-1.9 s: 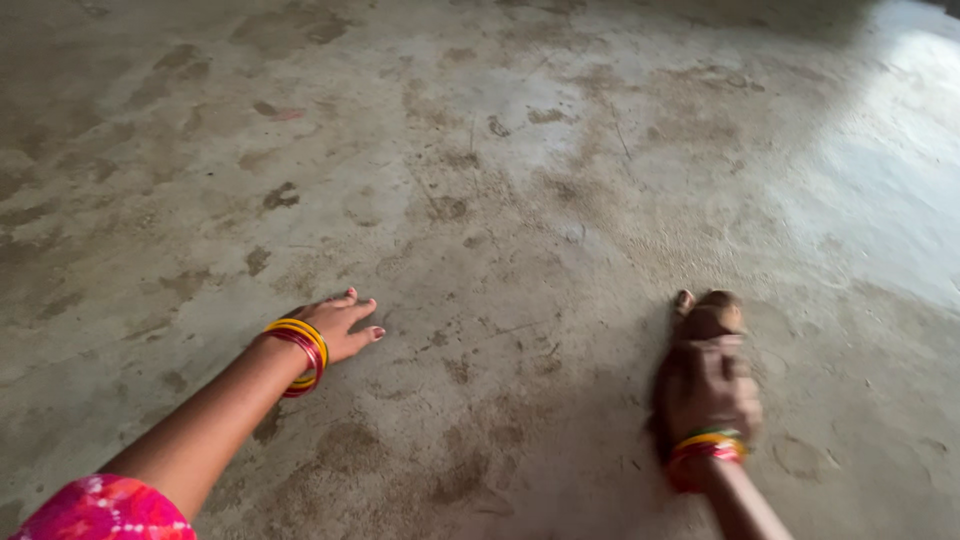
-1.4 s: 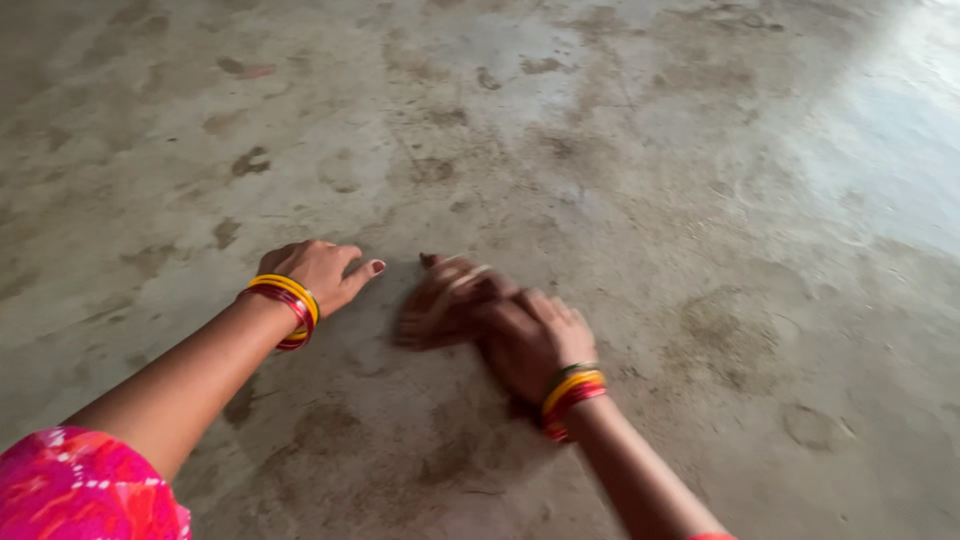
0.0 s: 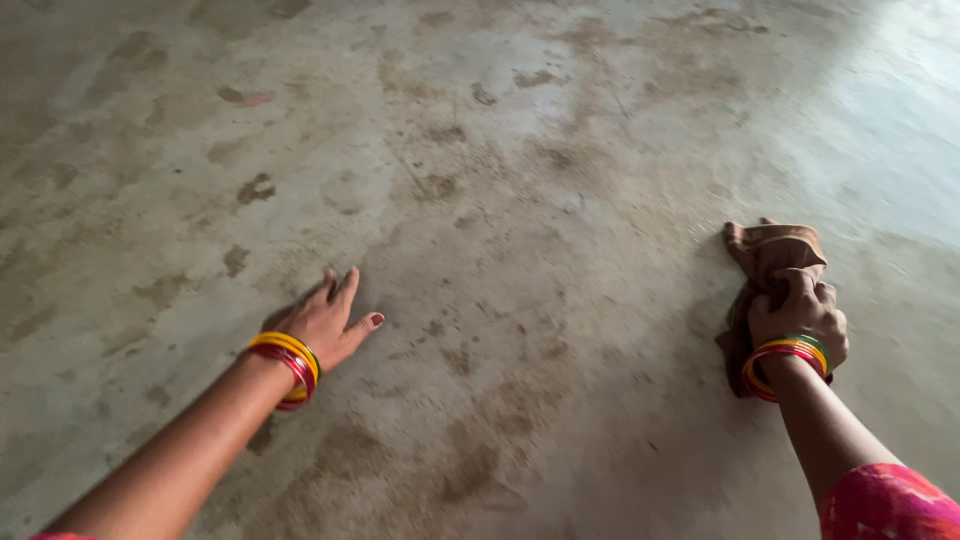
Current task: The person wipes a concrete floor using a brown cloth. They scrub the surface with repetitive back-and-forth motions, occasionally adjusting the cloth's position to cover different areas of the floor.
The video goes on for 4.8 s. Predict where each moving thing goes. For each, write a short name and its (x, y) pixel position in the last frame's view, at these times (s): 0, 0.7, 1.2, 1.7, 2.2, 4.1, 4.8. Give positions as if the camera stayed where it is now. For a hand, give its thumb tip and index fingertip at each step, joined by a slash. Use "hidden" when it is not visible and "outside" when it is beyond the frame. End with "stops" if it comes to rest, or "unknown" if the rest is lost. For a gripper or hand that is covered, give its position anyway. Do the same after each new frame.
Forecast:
brown cloth: (771, 293) (268, 270) (673, 317) (556, 408) outside (944, 539) outside
left hand: (380, 319)/(355, 274) (393, 195)/(388, 198) (620, 279)/(621, 242) (659, 324)/(656, 305) (669, 486)/(708, 369) outside/(902, 432) outside
right hand: (759, 301)/(775, 278) (341, 299)/(346, 266) (665, 338)/(666, 312) (602, 443)/(597, 414) outside outside outside

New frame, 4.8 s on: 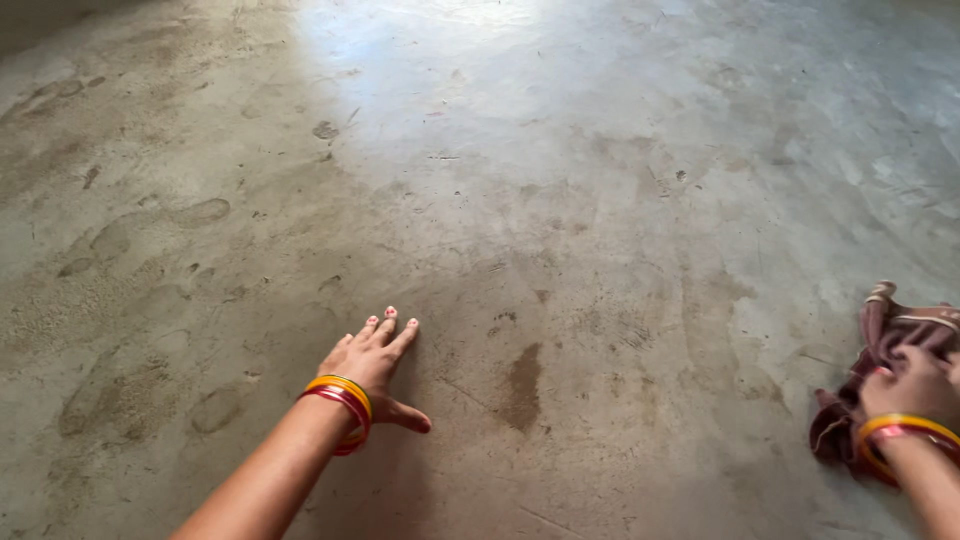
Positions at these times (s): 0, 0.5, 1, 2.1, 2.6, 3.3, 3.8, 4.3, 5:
brown cloth: (891, 368) (386, 395) (692, 323) (395, 370) (373, 360) (440, 395) (459, 354) outside (378, 416)
left hand: (423, 434)/(412, 317) (344, 497)/(336, 352) (421, 472)/(407, 344) (383, 279)/(334, 234) (232, 235)/(201, 206) (317, 428)/(301, 426) (287, 309)/(283, 306) (160, 394)/(166, 391) (217, 388)/(205, 387)
right hand: (837, 355)/(845, 338) (384, 441)/(369, 396) (666, 341)/(673, 310) (365, 429)/(434, 314) (448, 430)/(422, 381) (534, 521)/(519, 512) (478, 315)/(508, 255) outside (406, 402)/(362, 369)

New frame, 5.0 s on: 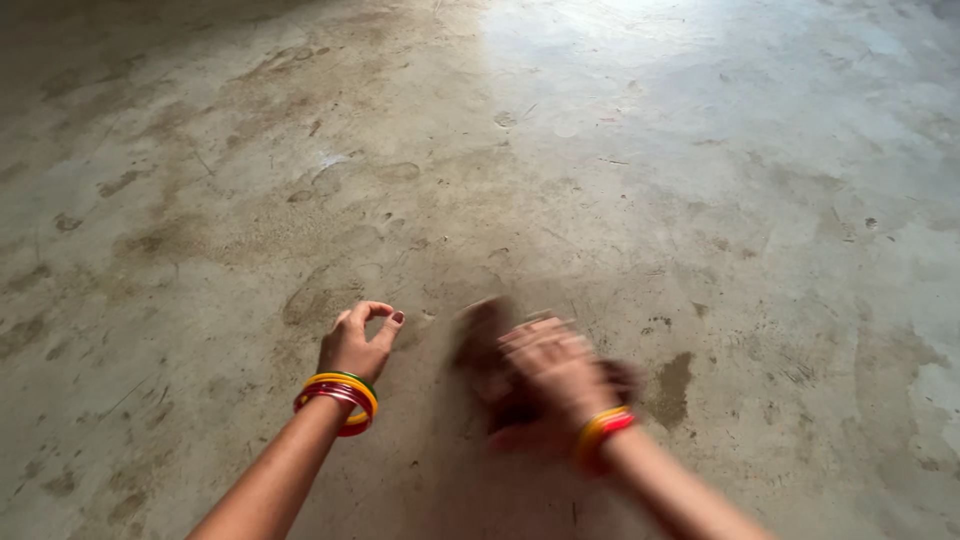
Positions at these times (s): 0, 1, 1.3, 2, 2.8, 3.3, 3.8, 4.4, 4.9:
brown cloth: (518, 378) (501, 349) (450, 375) (306, 394) (321, 350) (517, 363) (247, 398) (524, 356) (428, 377)
left hand: (401, 316)/(386, 313) (452, 327)/(409, 295) (501, 374)/(451, 303) (363, 387)/(316, 354) (371, 362)/(327, 318) (576, 395)/(532, 333) (293, 401)/(258, 366) (552, 391)/(540, 337) (458, 408)/(444, 355)
right hand: (541, 373)/(510, 333) (509, 340)/(484, 319) (469, 386)/(457, 332) (600, 357)/(596, 326) (617, 331)/(618, 302) (616, 336)/(616, 303) (612, 339)/(618, 299) (574, 344)/(565, 304) (540, 408)/(531, 342)

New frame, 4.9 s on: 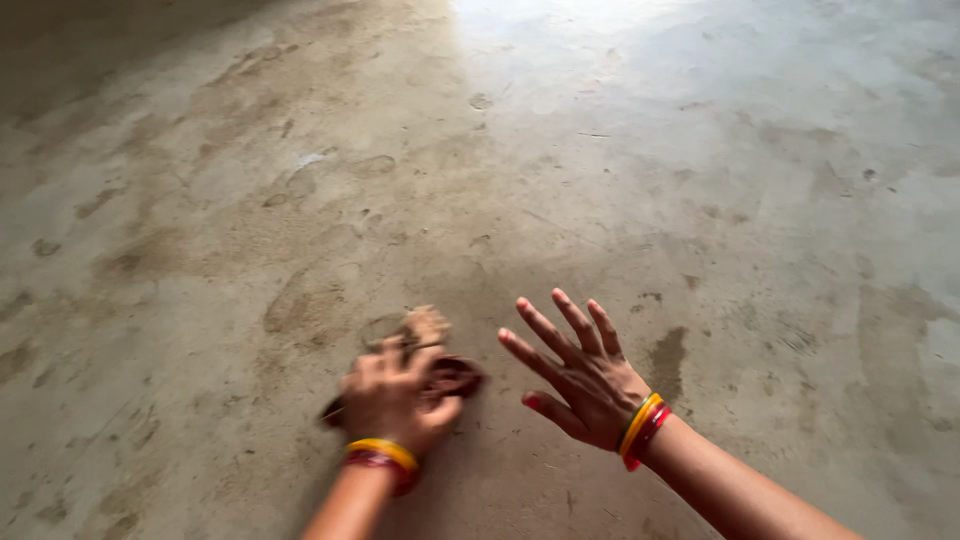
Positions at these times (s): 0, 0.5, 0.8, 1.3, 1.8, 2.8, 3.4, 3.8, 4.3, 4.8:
brown cloth: (413, 375) (409, 348) (178, 445) (671, 338) (334, 315) (383, 340) (628, 382) (619, 301) (735, 338) (753, 349)
left hand: (446, 404)/(429, 352) (454, 360)/(413, 326) (240, 408)/(192, 408) (710, 374)/(709, 317) (387, 295)/(347, 262) (419, 348)/(384, 307) (550, 319)/(565, 305) (560, 335)/(523, 296) (567, 333)/(544, 310) (543, 369)/(527, 318)
right hand: (524, 399)/(508, 332) (520, 455)/(520, 403) (572, 397)/(565, 349) (769, 319)/(781, 289) (691, 298)/(698, 270) (772, 258)/(763, 244) (578, 462)/(617, 349) (604, 316)/(625, 295) (678, 366)/(738, 355) (709, 384)/(773, 328)

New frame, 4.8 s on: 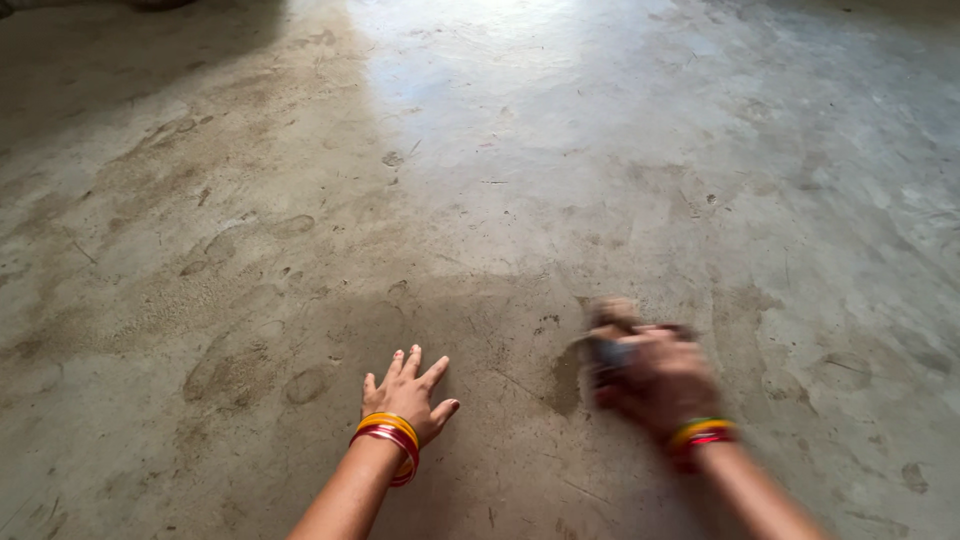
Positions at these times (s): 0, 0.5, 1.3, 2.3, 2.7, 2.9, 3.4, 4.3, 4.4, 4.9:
brown cloth: (630, 357) (477, 392) (596, 352) (449, 440) (462, 428) (676, 349) (430, 390) (420, 443) (423, 436) (468, 374)
left hand: (458, 401)/(443, 356) (474, 421)/(461, 355) (385, 403)/(368, 370) (350, 398)/(329, 359) (384, 397)/(361, 364) (418, 385)/(398, 357) (393, 376)/(391, 374) (467, 494)/(422, 375) (468, 481)/(439, 382) (482, 389)/(480, 366)
right hand: (601, 393)/(642, 337) (476, 433)/(487, 372) (563, 387)/(610, 350) (472, 417)/(447, 394) (482, 447)/(451, 412) (640, 370)/(666, 322) (436, 419)/(428, 367) (442, 394)/(429, 406) (480, 375)/(462, 392) (570, 336)/(545, 349)

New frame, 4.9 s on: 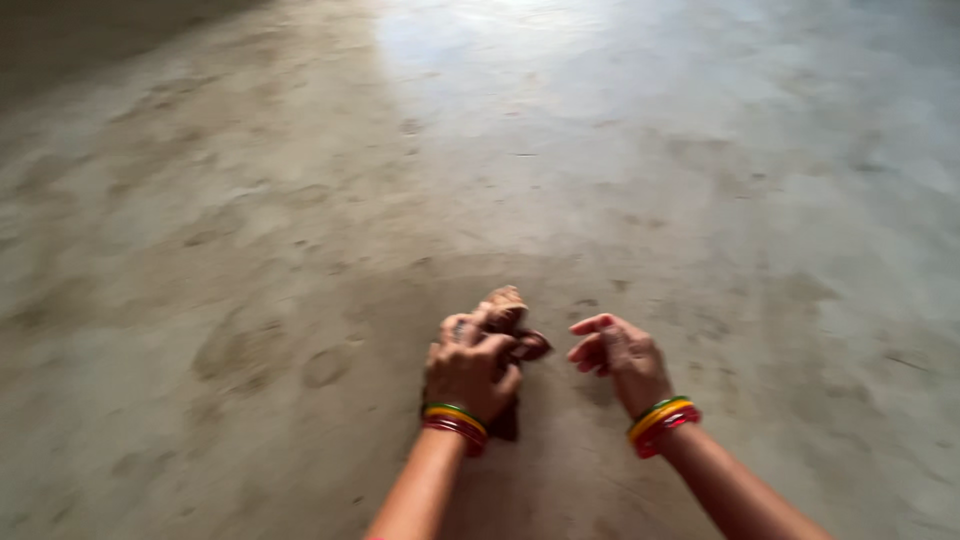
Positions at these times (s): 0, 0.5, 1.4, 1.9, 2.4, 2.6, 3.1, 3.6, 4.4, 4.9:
brown cloth: (492, 357) (217, 468) (231, 413) (426, 327) (245, 393) (421, 309) (139, 439) (455, 306) (360, 351) (245, 412)
left hand: (506, 373)/(505, 349) (247, 451)/(222, 437) (265, 405)/(239, 383) (439, 341)/(426, 321) (284, 374)/(251, 363) (444, 307)/(425, 293) (176, 412)/(142, 403) (476, 300)/(465, 282) (383, 334)/(357, 336) (279, 390)/(251, 392)
right hand: (605, 321)/(576, 333) (561, 364)/(549, 380) (528, 379)/(529, 312) (551, 359)/(547, 325) (546, 367)/(553, 317) (545, 366)/(556, 322) (543, 372)/(544, 309) (545, 375)/(548, 308) (551, 376)/(544, 307) (558, 375)/(542, 307)

